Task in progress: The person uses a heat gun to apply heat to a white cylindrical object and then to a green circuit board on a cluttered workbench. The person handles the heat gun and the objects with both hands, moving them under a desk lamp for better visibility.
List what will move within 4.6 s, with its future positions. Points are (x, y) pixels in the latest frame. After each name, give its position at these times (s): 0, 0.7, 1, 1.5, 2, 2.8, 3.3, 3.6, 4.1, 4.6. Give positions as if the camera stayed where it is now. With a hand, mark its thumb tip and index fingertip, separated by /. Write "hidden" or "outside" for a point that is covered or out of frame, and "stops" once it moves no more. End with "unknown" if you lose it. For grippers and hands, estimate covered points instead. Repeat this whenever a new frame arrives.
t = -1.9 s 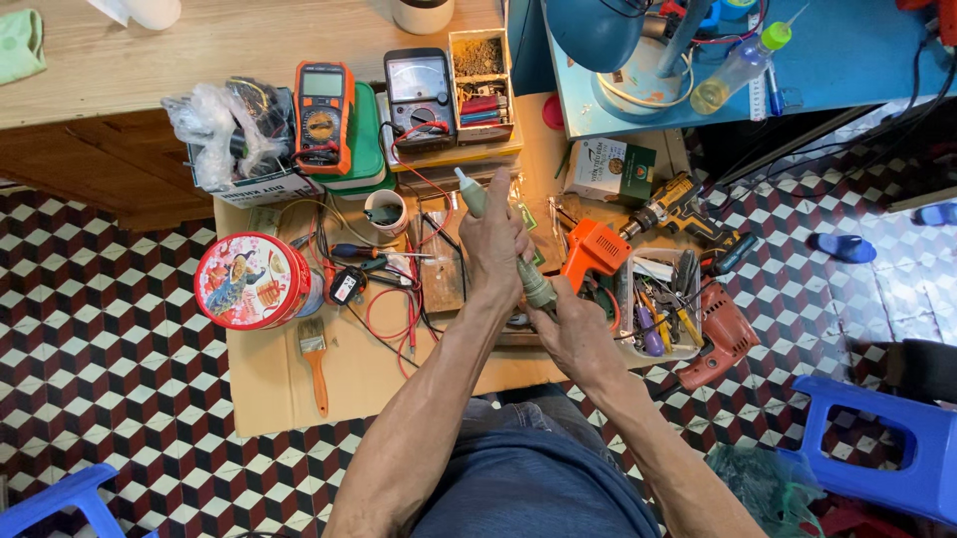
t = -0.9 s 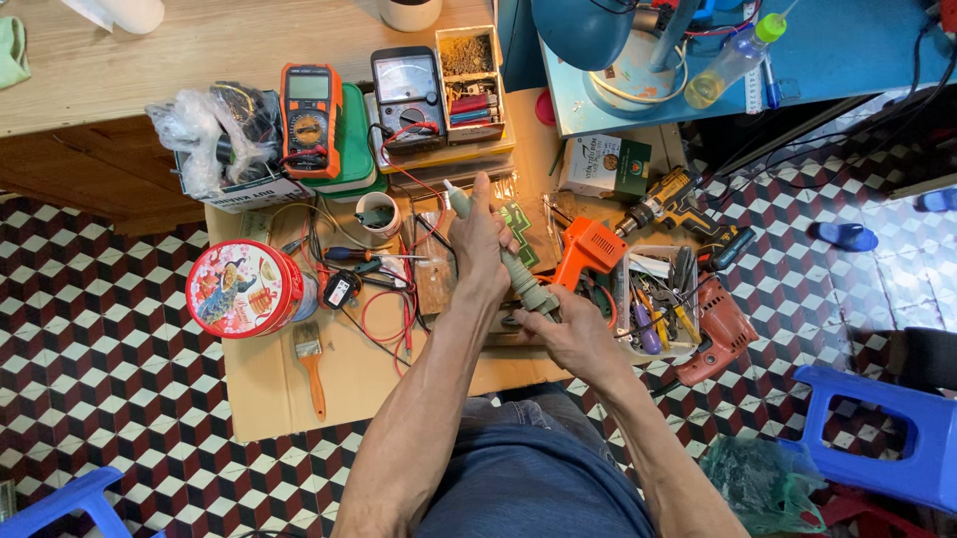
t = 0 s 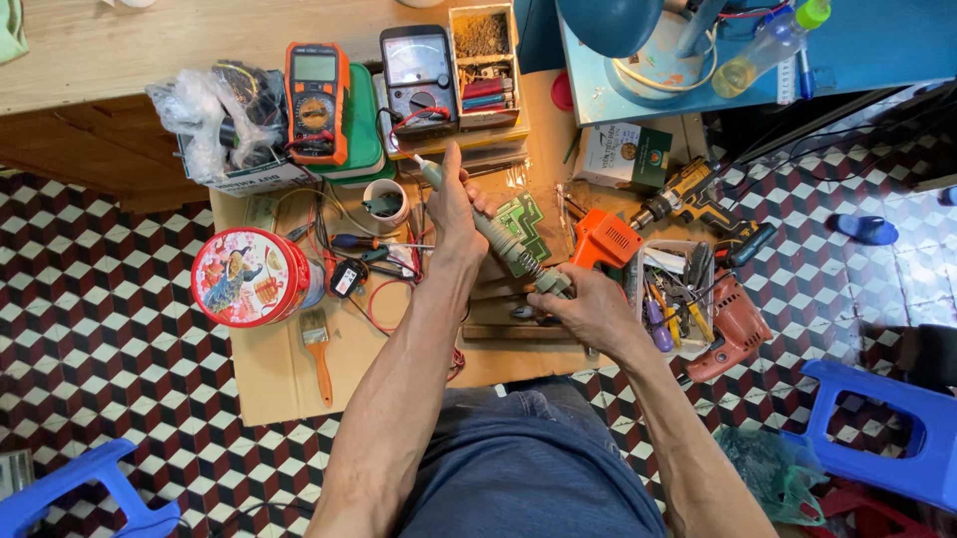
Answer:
pale green desoldering pump barrel with white tip: (478, 220) (409, 274) (394, 272) (380, 263) (371, 276) (498, 174) (524, 181) (525, 180) (520, 179) (495, 193)
desoldering pump plunger with spring: (550, 281) (490, 315) (497, 318) (514, 321) (519, 328) (612, 251) (618, 227) (614, 232) (616, 239) (606, 247)
left hand: (449, 143)/(460, 175) (394, 249)/(397, 245) (377, 249)/(382, 244) (362, 238)/(366, 236) (348, 250)/(354, 253) (465, 138)/(479, 150) (513, 145)/(534, 166) (522, 140)/(543, 167) (510, 143)/(529, 167) (479, 162)/(498, 180)
right hand: (533, 298)/(542, 291) (490, 329)/(488, 310) (497, 332)/(497, 318) (516, 336)/(517, 323) (516, 350)/(521, 341) (598, 270)/(597, 262) (609, 239)/(605, 232) (605, 246)/(605, 244) (607, 250)/(605, 252) (599, 260)/(597, 258)

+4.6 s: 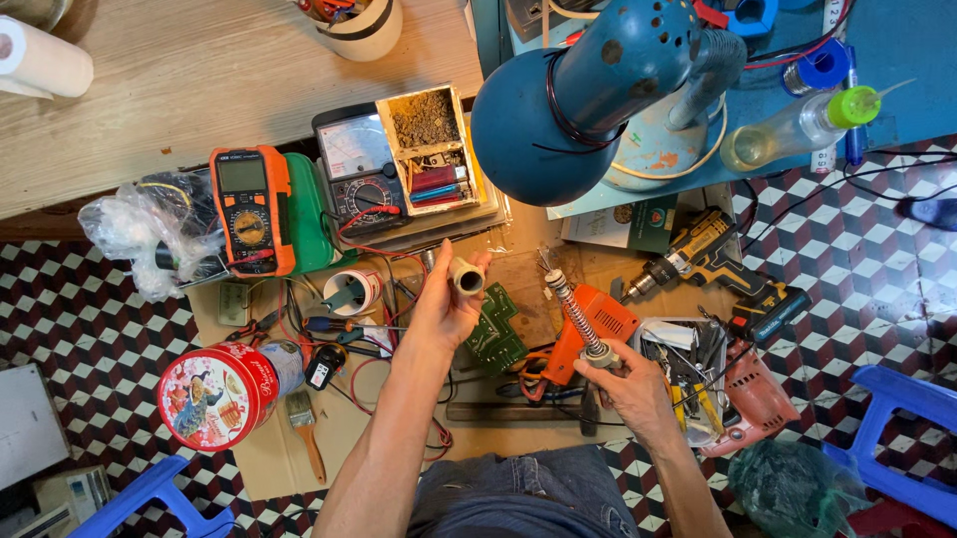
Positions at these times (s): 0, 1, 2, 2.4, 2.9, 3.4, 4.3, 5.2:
pale green desoldering pump barrel with white tip: (465, 275) (500, 279) (474, 288) (493, 273) (495, 268) (493, 273) (479, 273) (479, 276)
desoldering pump plunger with spring: (592, 344) (587, 341) (603, 343) (615, 331) (602, 352) (592, 360) (586, 358) (586, 349)
left hand: (443, 243)/(469, 256) (461, 246)/(482, 257) (496, 252)/(500, 242) (533, 241)/(530, 232) (525, 224)/(534, 231) (533, 241)/(536, 236) (515, 242)/(527, 233) (523, 253)/(527, 245)
right hand: (581, 367)/(583, 352) (568, 362)/(563, 345) (599, 364)/(605, 341) (616, 358)/(620, 335) (603, 379)/(587, 374) (593, 385)/(576, 387) (605, 373)/(573, 380) (584, 373)/(580, 364)

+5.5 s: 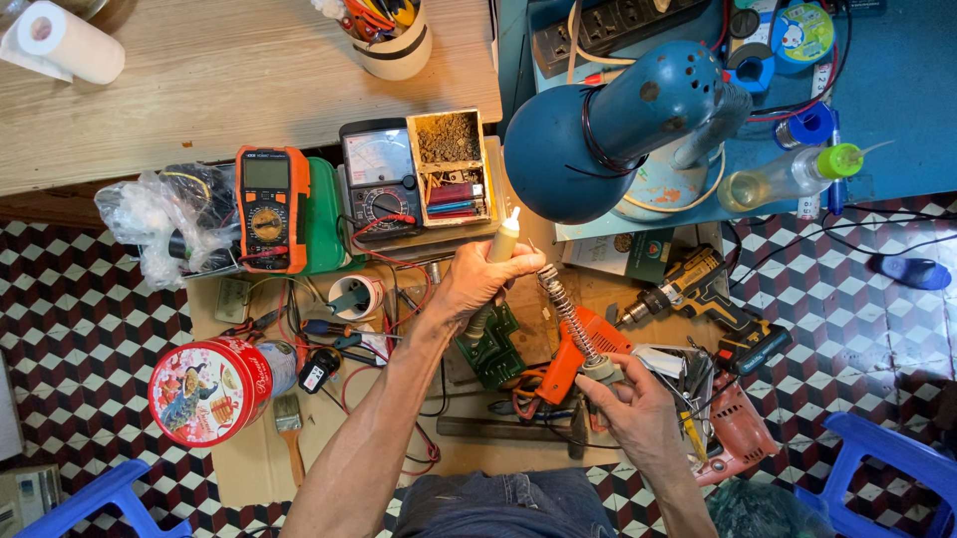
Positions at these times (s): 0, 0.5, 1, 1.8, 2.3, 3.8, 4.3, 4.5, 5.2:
pale green desoldering pump barrel with white tip: (490, 278) (472, 265) (482, 300) (472, 301) (432, 283) (440, 303) (484, 332) (489, 339) (484, 344)
desoldering pump plunger with spring: (591, 357) (594, 360) (598, 368) (588, 393) (578, 426) (555, 417) (540, 391) (548, 397) (549, 406)
left hand: (536, 259)/(533, 262) (505, 228)/(501, 244) (516, 261)/(513, 270) (508, 265)/(499, 272) (375, 248)/(413, 253) (395, 260)/(427, 267) (440, 276)/(457, 286) (446, 281)/(463, 292) (449, 285)/(465, 308)
right hand: (586, 384)/(593, 365) (590, 387)/(598, 372) (588, 392)/(609, 369) (587, 419)/(582, 404) (575, 455)/(588, 428) (551, 447)/(569, 416) (528, 406)/(547, 381) (525, 401)/(545, 379) (523, 410)/(544, 381)

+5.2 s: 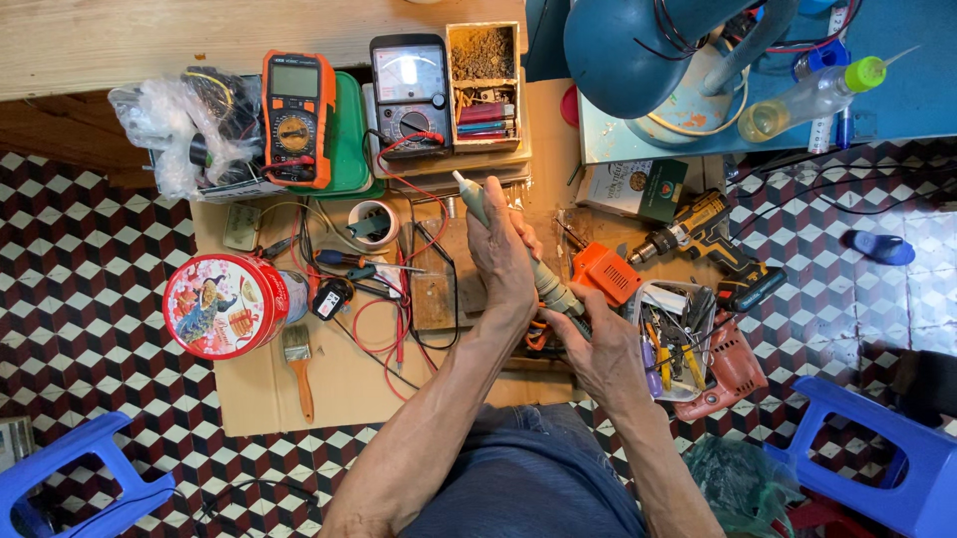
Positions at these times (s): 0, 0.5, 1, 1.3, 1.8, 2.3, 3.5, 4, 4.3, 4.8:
pale green desoldering pump barrel with white tip: (516, 247) (523, 248) (523, 248) (532, 245) (536, 239) (529, 253) (464, 247) (518, 316) (508, 335) (491, 308)
desoldering pump plunger with spring: (574, 311) (581, 311) (584, 311) (577, 311) (577, 325) (564, 357) (541, 329) (549, 388) (532, 396) (558, 377)
left hand: (490, 180)/(500, 211) (500, 184)/(509, 210) (493, 185)/(507, 209) (516, 179)/(523, 230) (536, 179)/(533, 220) (540, 202)/(515, 239) (403, 175)/(419, 175) (483, 239)/(503, 245) (464, 262)/(479, 268) (432, 252)/(456, 256)
right hand: (548, 315)/(569, 289) (557, 318)/(579, 293) (560, 315)/(581, 291) (567, 312)/(562, 303) (584, 305)/(556, 309) (577, 324)/(541, 326) (577, 374)/(565, 355) (571, 373)/(550, 352) (549, 380)/(534, 362) (549, 419)/(577, 356)

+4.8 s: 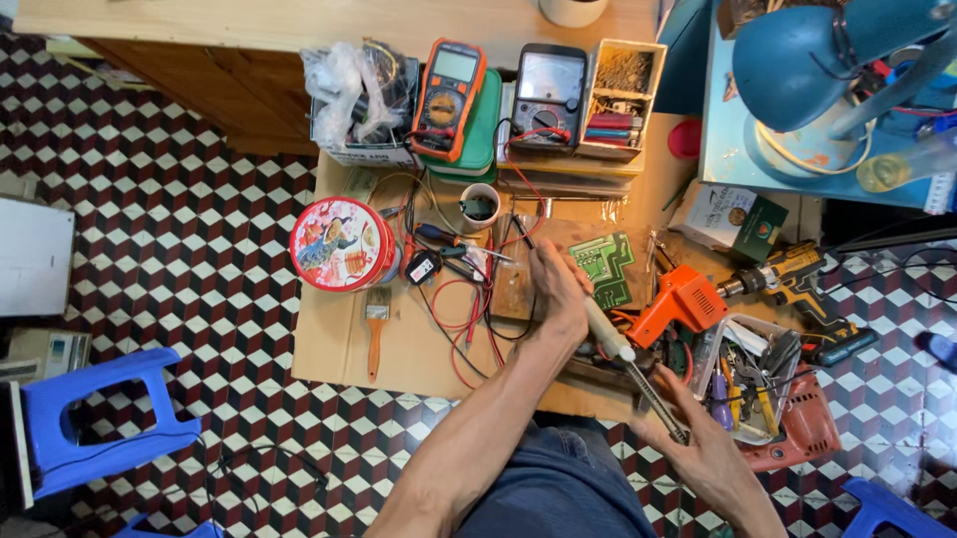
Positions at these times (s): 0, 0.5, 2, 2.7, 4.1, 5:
pale green desoldering pump barrel with white tip: (586, 303) (603, 339) (729, 221) (729, 226) (714, 235) (712, 241)
desoldering pump plunger with spring: (641, 381) hidden hidden hidden (746, 310) (743, 325)
left hand: (541, 243)/(559, 253) (524, 277)/(515, 263) (670, 152)/(676, 159) (678, 152)/(680, 166) (693, 148)/(695, 163) (692, 156)/(699, 169)
right hand: (630, 416)/(660, 368) (603, 370)/(616, 337) (737, 247)/(743, 231) (737, 256)/(745, 235) (740, 263)/(720, 252) (737, 264)/(703, 263)

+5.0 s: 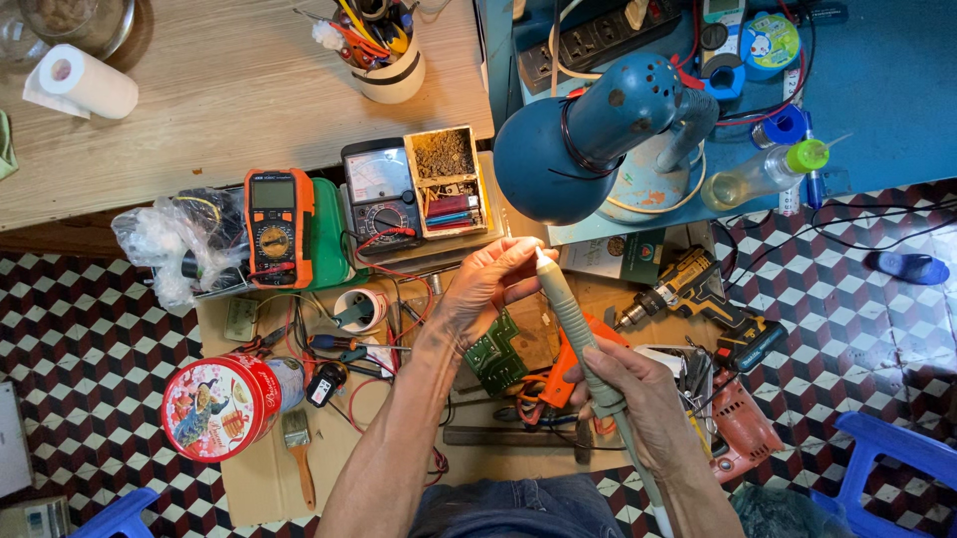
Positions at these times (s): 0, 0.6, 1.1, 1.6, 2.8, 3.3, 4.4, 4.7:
pale green desoldering pump barrel with white tip: (573, 323) (577, 338) (575, 331) (578, 333) (570, 328) (568, 345) (581, 328) (577, 333)
desoldering pump plunger with spring: (618, 417) (615, 446) (633, 438) (628, 435) (618, 443) (609, 442) (704, 459) hidden
left hand: (523, 242)/(539, 247) (549, 263)/(556, 272) (527, 268)/(544, 271) (530, 270)/(545, 268) (528, 265)/(538, 270) (520, 265)/(535, 268) (522, 271)/(529, 272) (522, 273)/(523, 280)
right hand: (596, 353)/(575, 342) (562, 338)/(562, 324) (562, 331)/(553, 314) (568, 326)/(553, 330) (553, 327)/(560, 321) (558, 324)/(547, 321) (562, 334)/(577, 312) (554, 333)/(561, 317)

